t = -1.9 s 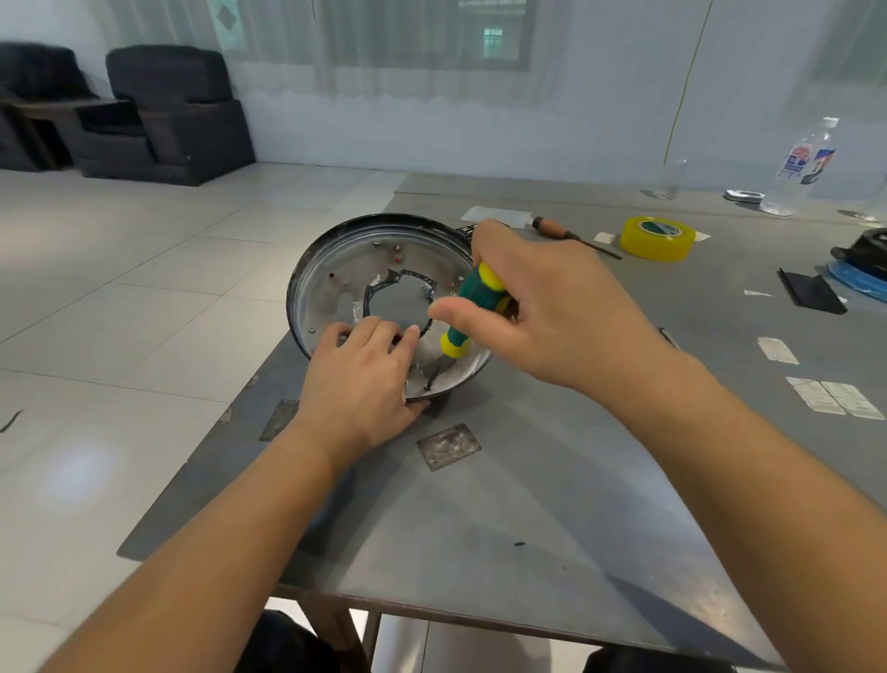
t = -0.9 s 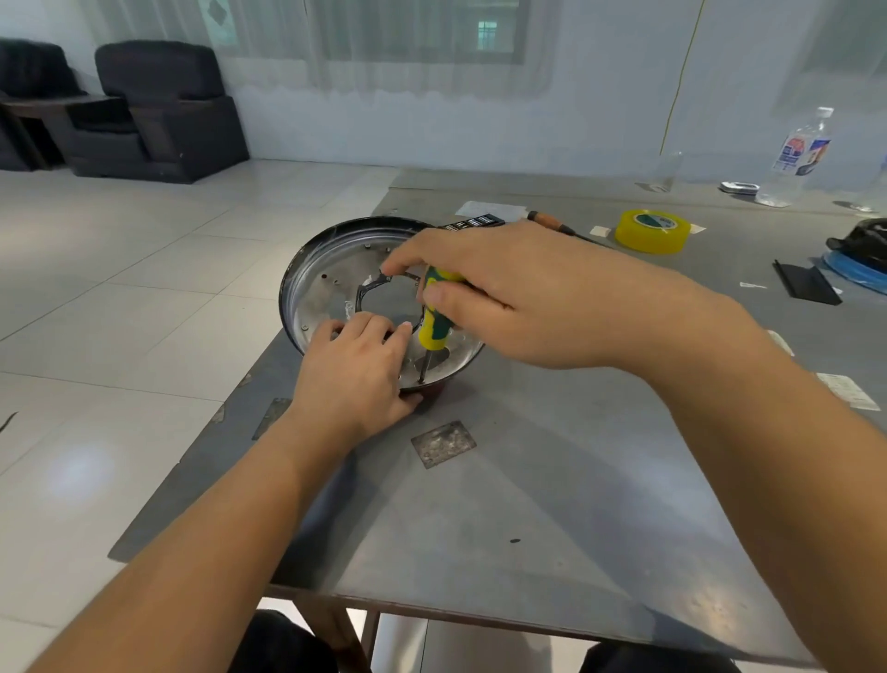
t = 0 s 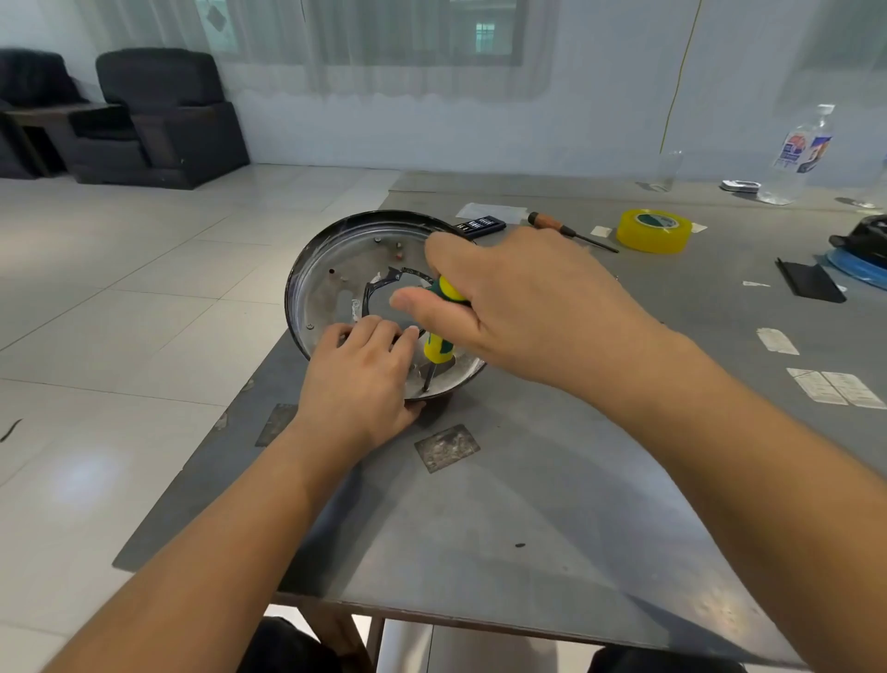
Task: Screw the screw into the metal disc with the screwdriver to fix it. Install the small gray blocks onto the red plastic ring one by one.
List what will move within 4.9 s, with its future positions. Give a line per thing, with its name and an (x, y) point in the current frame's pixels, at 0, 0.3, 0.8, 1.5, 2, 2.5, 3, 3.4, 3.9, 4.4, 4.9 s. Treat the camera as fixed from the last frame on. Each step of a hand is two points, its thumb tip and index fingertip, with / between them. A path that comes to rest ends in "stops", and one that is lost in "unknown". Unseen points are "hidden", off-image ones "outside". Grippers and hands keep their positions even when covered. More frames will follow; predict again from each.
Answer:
metal disc with red plastic ring: (389, 305) (390, 305) (388, 306) (385, 307) (383, 311) (384, 310) (386, 310) (388, 306) (478, 301) (499, 308) (494, 361)
green and yellow screwdriver: (441, 339) (443, 325) (441, 323) (456, 317) (630, 254) (590, 371) (649, 353) (644, 356) (665, 374) stops
left hand: (424, 399)/(403, 334) (416, 405)/(396, 342) (415, 406)/(395, 346) (418, 404)/(397, 339) (431, 391)/(409, 318) (425, 396)/(401, 327) (422, 403)/(401, 334) (416, 407)/(395, 340) (517, 401)/(484, 320) (416, 309)/(505, 319) (402, 330)/(412, 314)
right hand: (397, 294)/(461, 282) (437, 281)/(403, 276) (431, 285)/(433, 278) (434, 317)/(448, 272) (640, 234)/(668, 226) (585, 376)/(596, 357) (653, 359)/(666, 354) (652, 369)/(665, 361) (544, 377)/(537, 363) (569, 336)/(555, 321) (581, 348)/(566, 345)

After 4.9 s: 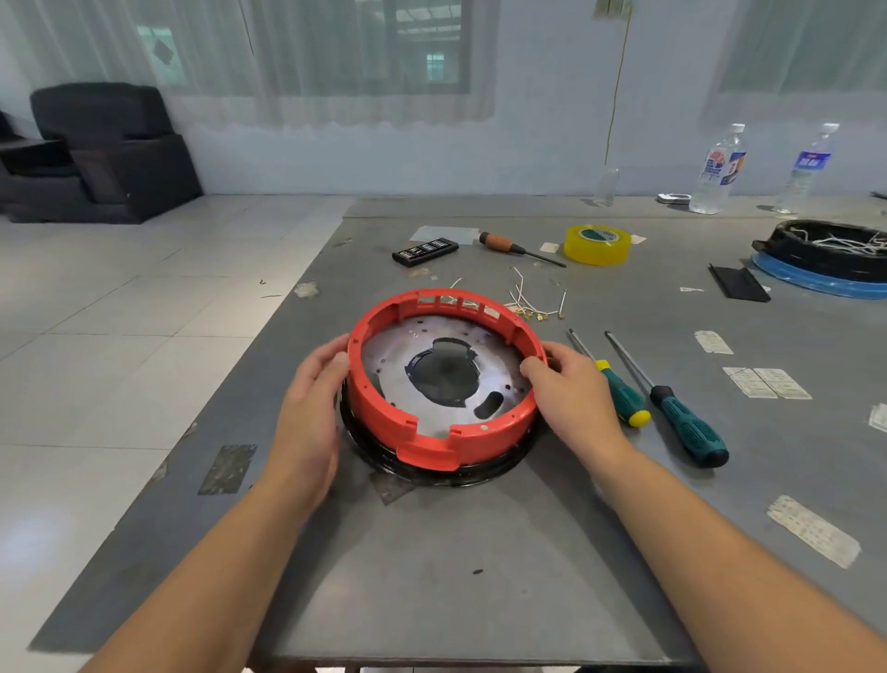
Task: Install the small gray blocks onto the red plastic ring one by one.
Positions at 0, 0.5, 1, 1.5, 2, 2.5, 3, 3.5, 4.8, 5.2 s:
metal disc with red plastic ring: (442, 384) (433, 407) (386, 416) (344, 416) (341, 411) stops
small gray block: hidden hidden (422, 317) (422, 317) (433, 322) (438, 333) (462, 343) (455, 344) (440, 387) (440, 390)
left hand: (349, 360)/(359, 343) (353, 384)/(344, 372) (315, 354)/(340, 334) (358, 333)/(342, 311) (409, 375)/(414, 321) (408, 374)/(412, 318) (439, 340)/(445, 318) (453, 350)/(456, 330) (424, 383)/(432, 369) (422, 390)/(437, 382)
right hand: (529, 364)/(515, 362) (512, 342)/(521, 372) (464, 353)/(452, 348) (428, 361)/(431, 386) (434, 337)/(435, 311) (424, 338)/(439, 325) (474, 337)/(460, 324) (462, 358)/(463, 329) (440, 401)/(443, 374) (451, 395)/(446, 370)

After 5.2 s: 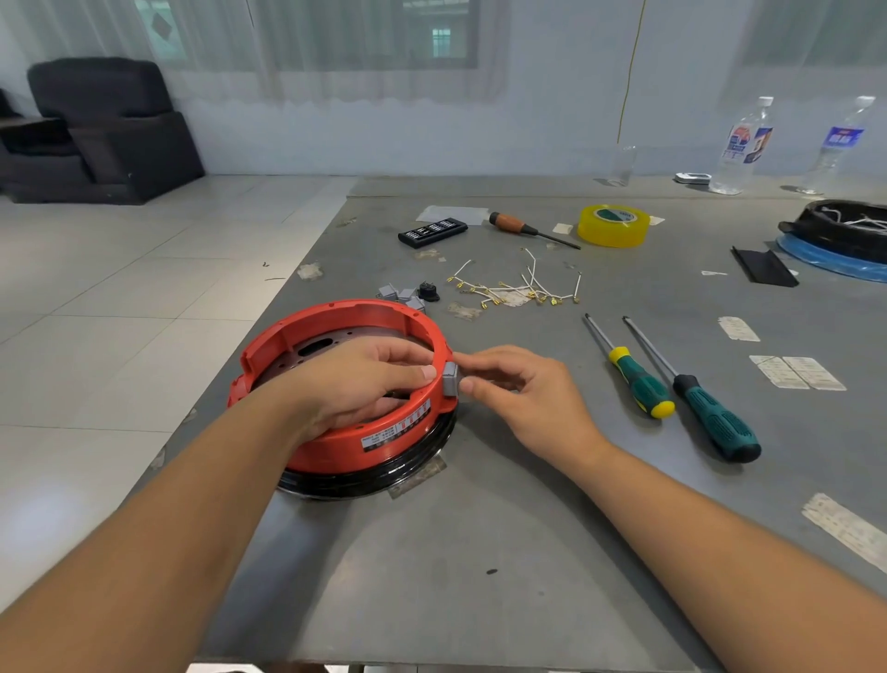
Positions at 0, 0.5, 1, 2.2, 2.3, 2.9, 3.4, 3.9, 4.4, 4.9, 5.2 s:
metal disc with red plastic ring: (344, 397) (345, 397) (348, 397) (349, 399) (345, 398) (324, 407) stops
small gray block: (450, 377) (450, 377) (447, 379) (429, 412) (421, 415) (400, 425) stops
small gray block: (414, 303) (414, 303) (414, 303) (414, 303) (414, 303) (414, 303) (414, 303) (419, 310) (448, 316) (453, 357) (448, 359)
left hand: (432, 377)/(447, 369) (430, 378)/(445, 371) (436, 378)/(450, 369) (431, 409)/(442, 399) (422, 413)/(433, 403) (395, 424)/(400, 415) (422, 345)/(422, 329) (420, 344)/(429, 327) (424, 342)/(428, 309) (441, 361)/(443, 351) (441, 364)/(440, 345)
right hand: (462, 383)/(457, 356) (455, 388)/(456, 366) (449, 386)/(449, 363) (454, 379)/(454, 364) (448, 382)/(446, 367) (440, 388)/(430, 367) (442, 347)/(440, 335) (419, 323)/(423, 314) (439, 324)/(449, 303) (456, 375)/(459, 337) (449, 380)/(456, 340)

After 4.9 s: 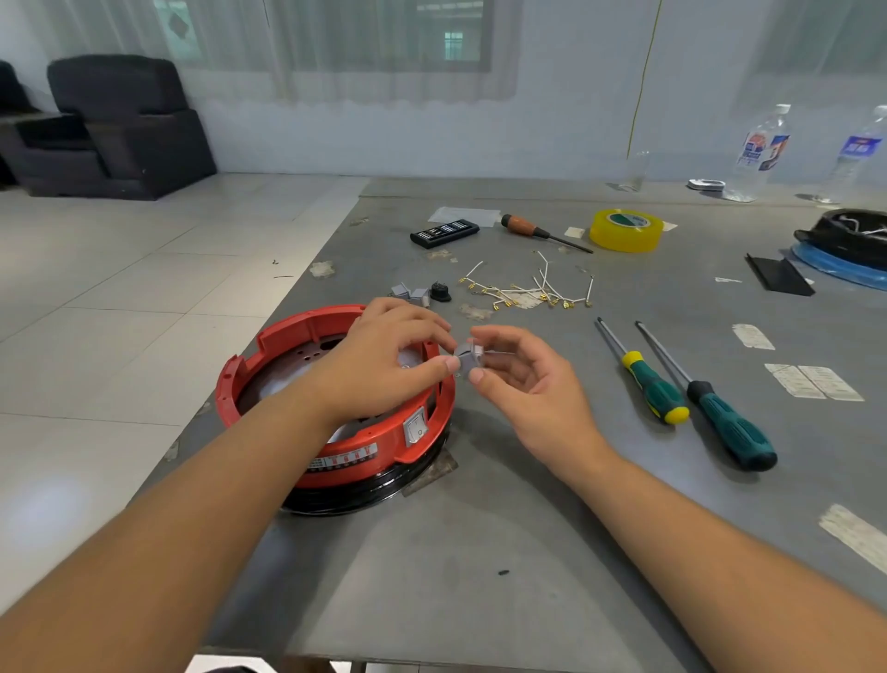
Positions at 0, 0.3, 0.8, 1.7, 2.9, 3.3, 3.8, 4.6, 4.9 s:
small gray block: (468, 357) (463, 358) (464, 361) (462, 371) (456, 386) (456, 385) (457, 382) (443, 407) (440, 400)
left hand: (455, 360)/(457, 351) (455, 363)/(454, 344) (451, 358)/(464, 344) (444, 353)/(460, 357) (451, 403)/(440, 378) (450, 396)/(452, 366) (459, 397)/(451, 369) (406, 390)/(423, 377) (409, 390)/(430, 376)
right hand: (470, 375)/(474, 337) (463, 379)/(471, 339) (462, 375)/(469, 338) (456, 395)/(455, 342) (472, 379)/(459, 367) (468, 391)/(457, 364) (465, 391)/(460, 363) (445, 428)/(445, 389) (440, 422)/(443, 381)

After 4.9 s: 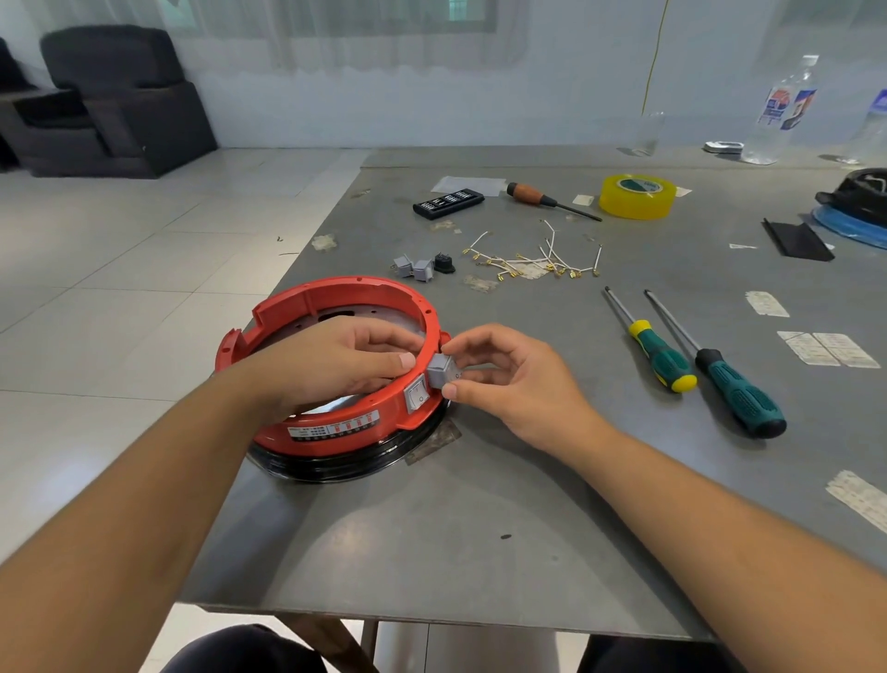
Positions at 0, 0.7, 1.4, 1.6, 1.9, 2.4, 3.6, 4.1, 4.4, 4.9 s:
small gray block: (442, 369) (437, 372) (435, 371) (433, 370) (432, 370) (435, 369) (409, 391) stops
small gray block: (423, 271) (423, 271) (423, 271) (423, 271) (423, 271) (423, 271) (423, 271) (431, 283) (436, 290) (455, 330)
left hand: (411, 361)/(432, 347) (412, 363)/(436, 350) (415, 357)/(444, 362) (415, 356)/(446, 359) (416, 358)/(443, 361) (442, 383)/(434, 364) (415, 304)/(420, 293) (412, 301)/(424, 295) (412, 300)/(422, 291) (433, 318)/(446, 305)
right hand: (442, 392)/(445, 351) (448, 375)/(446, 350) (443, 373)/(448, 367) (438, 372)/(445, 364) (437, 372)/(445, 366) (445, 361)/(444, 347) (443, 309)/(438, 282) (423, 292)/(427, 276) (430, 299)/(433, 281) (446, 348)/(458, 286)

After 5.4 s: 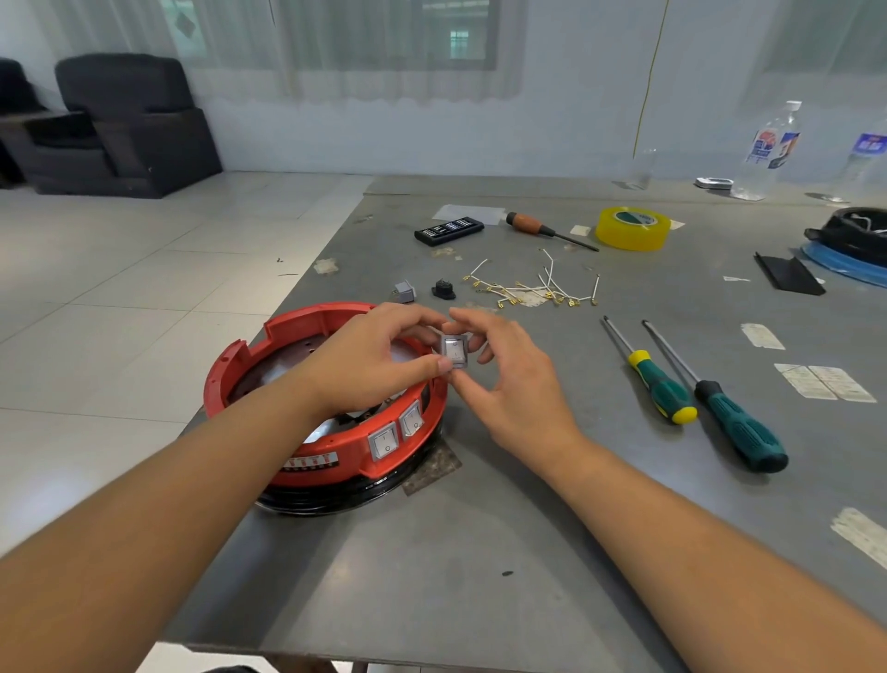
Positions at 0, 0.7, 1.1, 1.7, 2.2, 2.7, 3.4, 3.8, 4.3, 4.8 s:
small gray block: (455, 351) (453, 354) (458, 346) (454, 357) (453, 352) (452, 365) (445, 397) (437, 393) stops
left hand: (446, 362)/(454, 326) (445, 352)/(442, 332) (452, 368)/(458, 329) (451, 362)/(454, 340) (445, 357)/(459, 319) (447, 353)/(455, 321) (407, 361)/(418, 365) (409, 367)/(426, 367) (413, 370)/(428, 373) (445, 396)/(417, 391)
right hand: (448, 365)/(453, 314) (450, 357)/(453, 331) (462, 350)/(463, 337) (456, 352)/(459, 357) (444, 372)/(459, 337) (451, 369)/(452, 343) (449, 409)/(452, 377) (440, 411)/(448, 378) (437, 412)/(437, 378) (438, 396)/(440, 378)

